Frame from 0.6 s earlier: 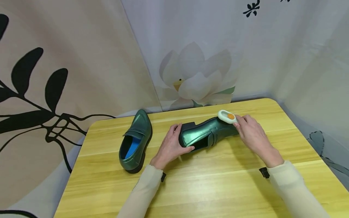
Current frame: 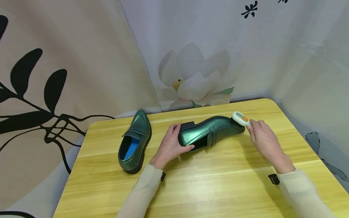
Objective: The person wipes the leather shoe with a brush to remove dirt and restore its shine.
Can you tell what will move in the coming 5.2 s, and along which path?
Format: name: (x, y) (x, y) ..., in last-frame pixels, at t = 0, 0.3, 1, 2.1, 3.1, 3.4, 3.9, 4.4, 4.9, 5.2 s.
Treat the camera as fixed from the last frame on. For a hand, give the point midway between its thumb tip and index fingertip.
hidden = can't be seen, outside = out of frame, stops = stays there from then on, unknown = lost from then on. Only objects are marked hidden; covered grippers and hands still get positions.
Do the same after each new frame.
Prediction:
green leather loafer: (210, 131) (207, 134) (212, 125) (209, 131) (210, 129) (210, 128) (204, 125) stops
white and orange shoe brush: (243, 120) (212, 126) (201, 130) (228, 118) (251, 125) (253, 120) (247, 118) (245, 119) (246, 119) (243, 120)
left hand: (184, 134) (186, 133) (187, 133) (186, 132) (184, 132) (184, 131) (179, 130) (177, 133) (176, 129) (188, 125)
right hand: (244, 125) (216, 128) (206, 131) (230, 123) (252, 134) (255, 128) (251, 124) (249, 124) stops

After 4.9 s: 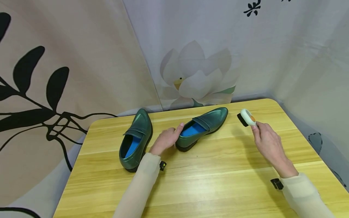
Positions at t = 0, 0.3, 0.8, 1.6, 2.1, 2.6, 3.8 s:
green leather loafer: (203, 125) (204, 124) (205, 124) (204, 123) (185, 111) (127, 110) (109, 140)
white and orange shoe brush: (248, 118) (245, 119) (243, 120) (244, 119) (244, 118) (241, 118) (237, 120)
left hand: (178, 128) (190, 124) (195, 127) (193, 126) (172, 120) (119, 122) (101, 149)
right hand: (252, 124) (249, 124) (248, 125) (248, 124) (248, 124) (246, 123) (242, 125)

